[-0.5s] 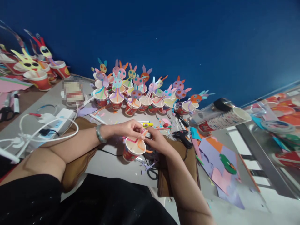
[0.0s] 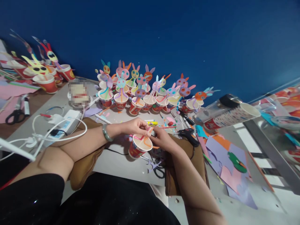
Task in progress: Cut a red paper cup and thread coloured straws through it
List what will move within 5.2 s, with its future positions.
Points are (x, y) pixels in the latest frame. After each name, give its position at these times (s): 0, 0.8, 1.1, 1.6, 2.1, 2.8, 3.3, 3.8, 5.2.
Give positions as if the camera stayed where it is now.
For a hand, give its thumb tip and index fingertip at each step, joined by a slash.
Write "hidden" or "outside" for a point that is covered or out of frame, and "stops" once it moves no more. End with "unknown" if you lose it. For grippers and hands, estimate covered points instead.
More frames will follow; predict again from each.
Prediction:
red paper cup with coloured strips: (140, 146) (143, 141) (145, 136) (144, 137) (145, 140) (147, 140) (148, 140) (152, 142) (155, 145)
left hand: (152, 137)/(146, 135) (154, 132)/(148, 129) (154, 124)/(146, 124) (155, 128)/(146, 127) (154, 132)/(149, 131) (150, 124)/(141, 129) (150, 125)/(143, 130) (155, 128)/(146, 130) (155, 127)/(151, 130)
right hand: (146, 134)/(146, 134) (148, 131)/(148, 125) (153, 125)/(154, 120) (157, 122)/(152, 127) (149, 126)/(152, 128) (150, 126)/(153, 127) (148, 128)/(153, 128) (150, 128)/(154, 128) (152, 131)/(157, 129)

